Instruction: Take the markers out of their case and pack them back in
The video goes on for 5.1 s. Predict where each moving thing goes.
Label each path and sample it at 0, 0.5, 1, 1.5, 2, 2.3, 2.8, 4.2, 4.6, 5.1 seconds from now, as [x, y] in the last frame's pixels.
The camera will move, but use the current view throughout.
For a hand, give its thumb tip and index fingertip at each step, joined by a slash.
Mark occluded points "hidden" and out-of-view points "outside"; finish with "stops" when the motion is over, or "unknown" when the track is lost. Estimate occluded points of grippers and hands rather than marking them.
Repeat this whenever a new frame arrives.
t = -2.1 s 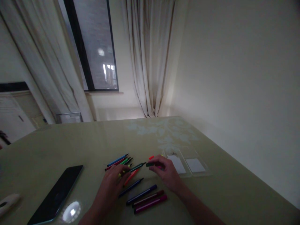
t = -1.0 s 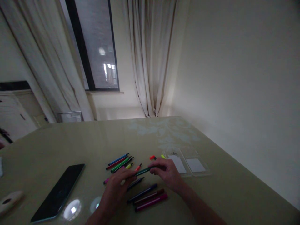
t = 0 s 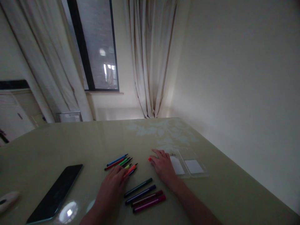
orange marker: [131, 169] [133, 166] [139, 169] [141, 172] [142, 182] [138, 186] stops
black marker: [127, 162] [127, 162] [127, 162] [127, 162] [127, 162] [127, 162] [124, 163] [138, 170] [141, 171] [140, 181]
orange marker cap: [150, 159] [149, 163] [148, 166] [148, 170] [148, 179] [149, 181] stops
black marker cap: hidden hidden hidden hidden [155, 167] [152, 166] [150, 165] [148, 167] [149, 169] [150, 177]
left hand: [127, 175]/[130, 172] [128, 170]/[131, 167] [133, 173]/[135, 170] [135, 178]/[138, 175] [138, 187]/[137, 190] [123, 171]/[123, 173] [116, 169]/[117, 171] [130, 172]/[131, 172] [133, 175]/[133, 176] [129, 175]/[130, 178]
right hand: [151, 160]/[149, 159] [150, 163]/[148, 164] [147, 165]/[146, 165] [146, 169]/[143, 170] [156, 161]/[154, 160] [153, 167]/[151, 167] [150, 168]/[149, 167] [149, 167]/[147, 166] [149, 168]/[147, 169] [159, 160]/[162, 164]

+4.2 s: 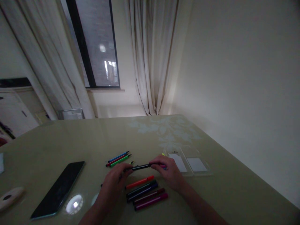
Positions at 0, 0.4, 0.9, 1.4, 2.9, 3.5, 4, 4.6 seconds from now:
black marker: [140, 167] [143, 169] [141, 178] stops
red marker: [116, 161] [116, 161] [116, 161] [119, 160] [137, 167] [136, 165] [139, 166] [141, 167]
black marker cap: [150, 165] [150, 166] [152, 174] [152, 174] hidden hidden hidden hidden
red marker cap: hidden hidden [161, 166] [159, 161] [152, 161] [153, 159] [157, 157] [150, 164]
left hand: [132, 169]/[133, 169] [135, 172]/[135, 173] [130, 172]/[131, 175] [114, 163]/[114, 166] [131, 168]/[133, 168] [131, 166]/[133, 166] [132, 167]/[133, 168] [134, 168]/[136, 168]
right hand: [151, 164]/[149, 164] [151, 165]/[149, 167] [161, 158]/[164, 162] [159, 160]/[160, 162] [153, 162]/[151, 160] [154, 160]/[154, 158] [157, 158]/[156, 151] [150, 166]/[150, 163]

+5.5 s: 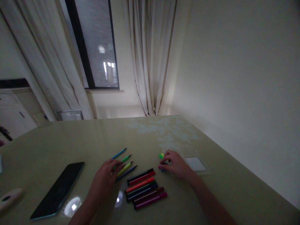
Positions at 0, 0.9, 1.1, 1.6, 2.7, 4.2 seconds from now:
pink marker: hidden hidden [115, 167] [132, 164] [143, 173] [140, 182]
bright green marker: [125, 159] [125, 159] [125, 159] [125, 159] [125, 159] [139, 166]
pink marker cap: [162, 162] [158, 160] [159, 157] [153, 161] [150, 169] hidden
bright green marker cap: [161, 157] hidden hidden hidden hidden [151, 161]
left hand: [124, 166]/[125, 168] [118, 169]/[119, 166] [117, 168]/[117, 171] [127, 167]/[127, 167] [139, 177]/[140, 178] [131, 169]/[132, 168]
right hand: [160, 166]/[161, 165] [157, 162]/[155, 159] [157, 160]/[156, 156] [152, 163]/[152, 160] [155, 158]/[153, 157] [153, 161]/[151, 161]

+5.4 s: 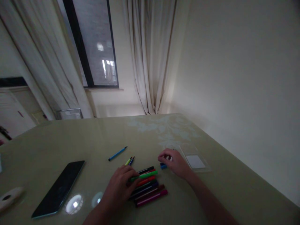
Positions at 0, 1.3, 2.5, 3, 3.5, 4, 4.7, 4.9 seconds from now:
light blue marker: [118, 154] [139, 160] [141, 172] stops
dark blue marker: [131, 161] [131, 161] [129, 162] [139, 166] [140, 167] [141, 169] stops
light blue marker cap: [164, 167] [159, 155] [150, 168] [150, 168] hidden hidden hidden hidden
dark blue marker cap: [163, 164] hidden [163, 160] [155, 159] [153, 163] [151, 166] [149, 166] [149, 166]
left hand: [141, 177]/[141, 178] [130, 165]/[130, 163] [126, 167]/[127, 171] [130, 168]/[131, 168] [132, 170]/[133, 170] [134, 171]/[134, 171] [120, 165]/[122, 166] [122, 163]/[123, 165]
right hand: [159, 159]/[158, 159] [156, 157]/[155, 156] [163, 162]/[163, 161] [153, 162]/[152, 161] [152, 164]/[150, 163] [149, 167]/[148, 166] [164, 156]/[159, 152] [164, 156]/[160, 151]

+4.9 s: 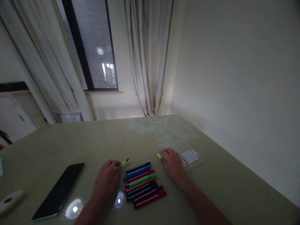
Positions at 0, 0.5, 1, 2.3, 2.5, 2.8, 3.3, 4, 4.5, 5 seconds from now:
clear plastic marker case: [185, 156] [183, 158] [183, 159] [180, 159] [174, 161] [165, 160] [159, 158] [164, 170] [164, 170] [168, 172]
dark green marker: [141, 189] [141, 189] [141, 189] [152, 186] hidden hidden hidden [114, 180] stops
black marker: [138, 167] [138, 167] [138, 167] [146, 173] [145, 168] [121, 161] [115, 160] stops
bright green marker: [142, 180] [142, 180] [142, 180] [152, 180] [149, 174] [127, 168] [116, 171] stops
yellow marker: [123, 164] [134, 165] [136, 166] [130, 169] [126, 167] [105, 165] [106, 162] stops
magenta marker: [150, 199] [150, 199] [150, 199] [158, 196] [154, 183] [131, 170] [129, 175] [150, 174] [157, 167] [149, 174]
brown marker: [148, 194] [148, 194] [148, 194] [154, 189] hidden hidden hidden [121, 179] stops
yellow marker cap: [159, 156] [159, 155] [149, 161] hidden hidden hidden [116, 155] stops
left hand: [121, 165]/[122, 166] [130, 169]/[131, 167] [131, 170]/[133, 169] [158, 197]/[150, 163] [157, 184]/[149, 159] [136, 170]/[129, 153] [132, 171]/[129, 169] [144, 178]/[146, 174] [146, 191]/[149, 187] [148, 193]/[153, 188]
right hand: [162, 158]/[159, 152] [161, 157]/[158, 155] [150, 163]/[149, 160] [184, 158]/[181, 156] [178, 160]/[176, 161] [166, 163]/[163, 155] [157, 162]/[158, 162] [151, 174]/[151, 173] [159, 154]/[158, 150] [149, 164]/[149, 156]

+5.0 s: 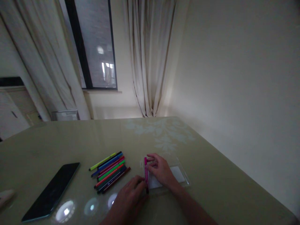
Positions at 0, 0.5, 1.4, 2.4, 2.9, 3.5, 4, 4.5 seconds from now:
brown marker: [117, 180] [117, 180] [142, 169] [149, 174] [150, 176] [153, 177] stops
dark purple marker: [113, 180] [113, 180] [113, 180] [113, 180] [113, 180] [142, 173] [156, 171] [154, 173]
left hand: [144, 195]/[149, 189] [140, 189]/[146, 186] [138, 177]/[138, 174] [145, 190]/[152, 181] [139, 184]/[144, 177] [137, 177]/[136, 178] [145, 197]/[154, 190] [149, 195]/[157, 190]
right hand: [146, 165]/[146, 157] [147, 169]/[144, 170] [149, 161]/[151, 158] [149, 170]/[145, 164] [149, 169]/[146, 171] [143, 172]/[143, 165] [153, 158]/[153, 156] [152, 164]/[148, 161]

